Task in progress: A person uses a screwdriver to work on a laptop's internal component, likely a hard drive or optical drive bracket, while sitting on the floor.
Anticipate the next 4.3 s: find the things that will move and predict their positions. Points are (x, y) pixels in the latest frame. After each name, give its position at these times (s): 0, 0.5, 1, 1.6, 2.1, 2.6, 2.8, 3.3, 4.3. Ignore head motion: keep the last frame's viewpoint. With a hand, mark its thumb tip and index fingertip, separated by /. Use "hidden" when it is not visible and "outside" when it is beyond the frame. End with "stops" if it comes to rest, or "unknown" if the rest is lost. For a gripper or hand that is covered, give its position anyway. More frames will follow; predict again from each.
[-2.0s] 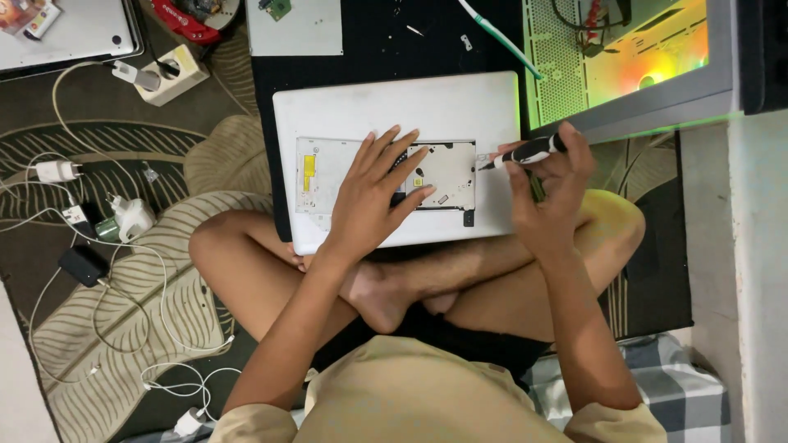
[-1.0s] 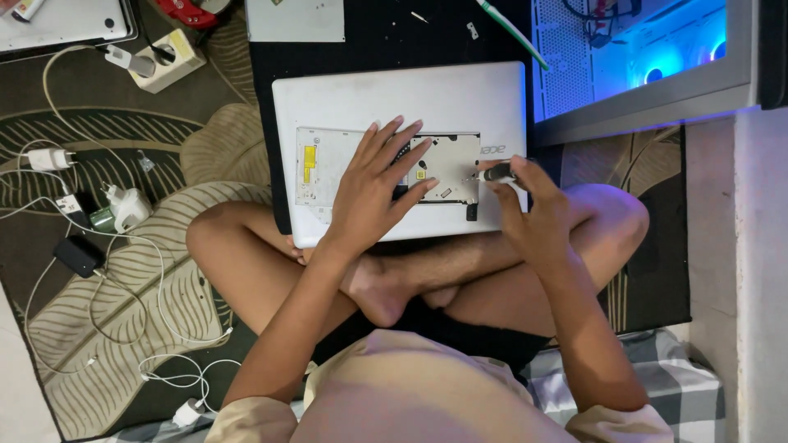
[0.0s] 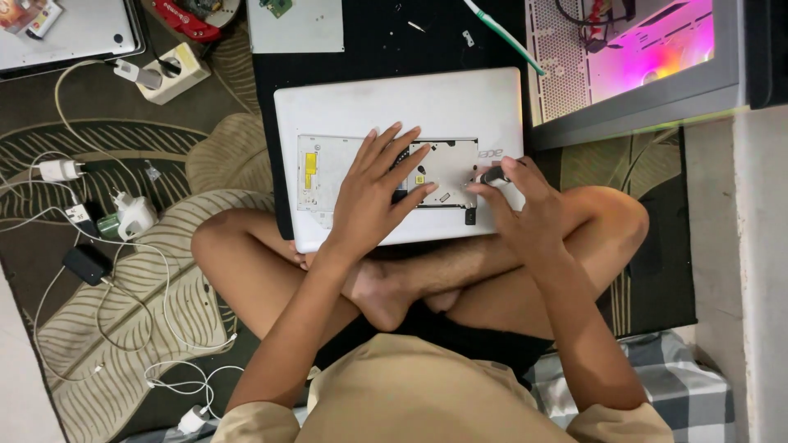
black and white screwdriver: (492, 176) (492, 173) (494, 174) (493, 180) (497, 178) (499, 177) (495, 179) (499, 180) outside
right hand: (482, 187)/(504, 156) (476, 187)/(509, 150) (483, 186)/(518, 148) (479, 186)/(506, 154) (473, 188)/(522, 153) (492, 188)/(526, 154) (485, 187)/(523, 151) (481, 189)/(521, 160) outside

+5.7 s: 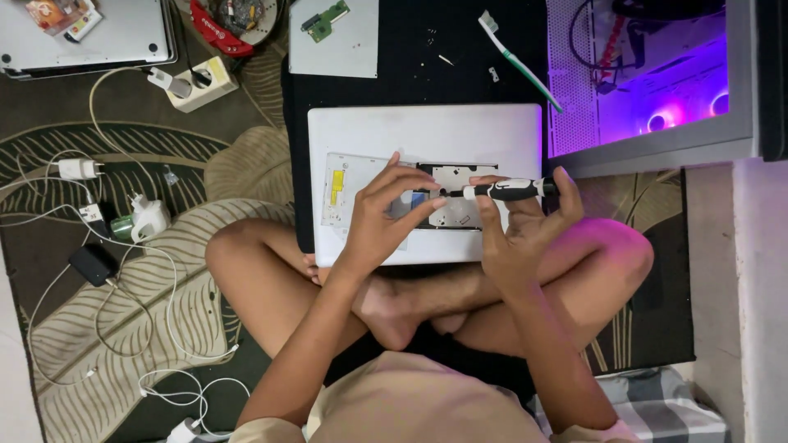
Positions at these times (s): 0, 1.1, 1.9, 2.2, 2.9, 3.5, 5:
black and white screwdriver: (505, 190) (499, 188) (498, 192) (529, 182) (498, 159) (486, 152) (481, 151)
right hand: (487, 199)/(567, 171) (481, 196)/(558, 161) (481, 207)/(552, 179) (505, 192)/(583, 167) (485, 169)/(527, 132) (477, 165)/(507, 122) (470, 166)/(499, 123)

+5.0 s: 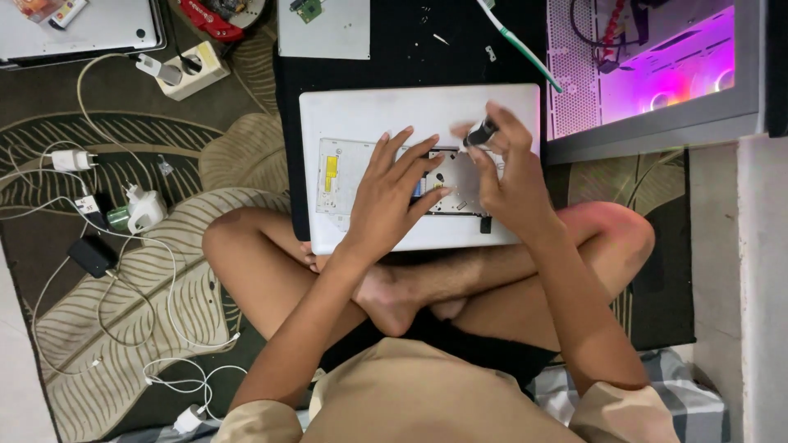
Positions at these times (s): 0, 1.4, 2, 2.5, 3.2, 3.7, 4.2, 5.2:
black and white screwdriver: (478, 134) (484, 134) (477, 141) (504, 68) outside (509, 76) (500, 142) (551, 148)
left hand: (451, 191)/(442, 160) (450, 191)/(441, 160) (451, 192)/(441, 159) (449, 191)/(437, 161) (447, 186)/(439, 158) (419, 166)/(414, 132) (426, 176)/(431, 166) (420, 17)/(423, 15)
right hand: (467, 150)/(496, 105) (465, 152)/(507, 106) (469, 156)/(501, 118) (473, 88)/(537, 25) outside (484, 94)/(545, 39) (476, 154)/(543, 101) (524, 158)/(593, 119)

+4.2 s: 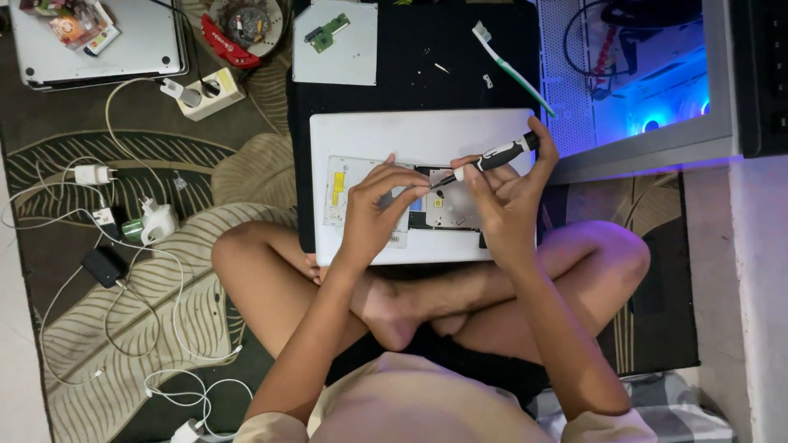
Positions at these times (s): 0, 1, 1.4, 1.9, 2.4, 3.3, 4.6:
black and white screwdriver: (495, 158) (546, 165) (545, 166) (559, 193) (543, 224) (555, 257) (510, 193)
left hand: (426, 188)/(431, 179) (423, 45)/(426, 43) (423, 45)/(426, 42) (476, 229)/(486, 209) (458, 260)/(459, 248) (456, 270)/(454, 258) (429, 226)/(425, 200)
right hand: (473, 169)/(534, 120) (521, 173)/(585, 138) (523, 174)/(587, 140) (534, 204)/(618, 168) (511, 240)/(604, 197) (519, 259)/(631, 241) (485, 209)/(536, 186)

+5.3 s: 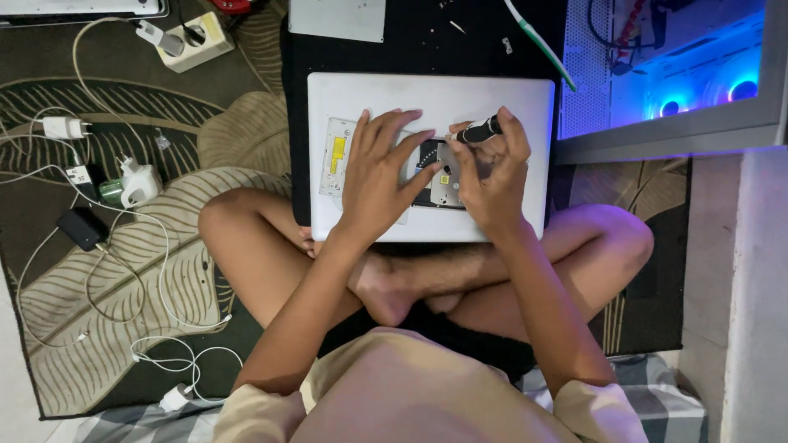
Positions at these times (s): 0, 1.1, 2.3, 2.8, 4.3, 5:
black and white screwdriver: (475, 132) (460, 125) (463, 127) (460, 123) (454, 127) outside
right hand: (456, 144)/(507, 107) (443, 139)/(472, 92) (444, 141)/(481, 98) (444, 140)/(479, 93) (452, 140)/(469, 105) outside

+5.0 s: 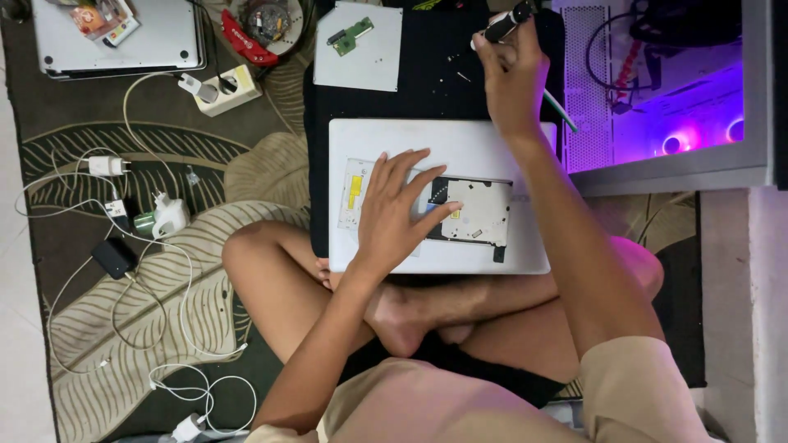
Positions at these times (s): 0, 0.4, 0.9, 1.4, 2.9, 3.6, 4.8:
black and white screwdriver: (504, 25) (521, 55) (518, 181) (517, 183) (497, 205) (493, 203) (467, 190)
left hand: (458, 205)/(442, 171) (448, 197)/(439, 175) (456, 212)/(459, 196) (455, 210)/(456, 203) (451, 211)/(451, 206) (461, 217)/(450, 180) (459, 218)/(449, 179)
right hand: (477, 39)/(489, 25) (491, 73)/(564, 35) (501, 190)/(566, 155) (498, 191)/(561, 156) (480, 217)/(534, 192) (487, 218)/(525, 198) (462, 201)/(472, 166)

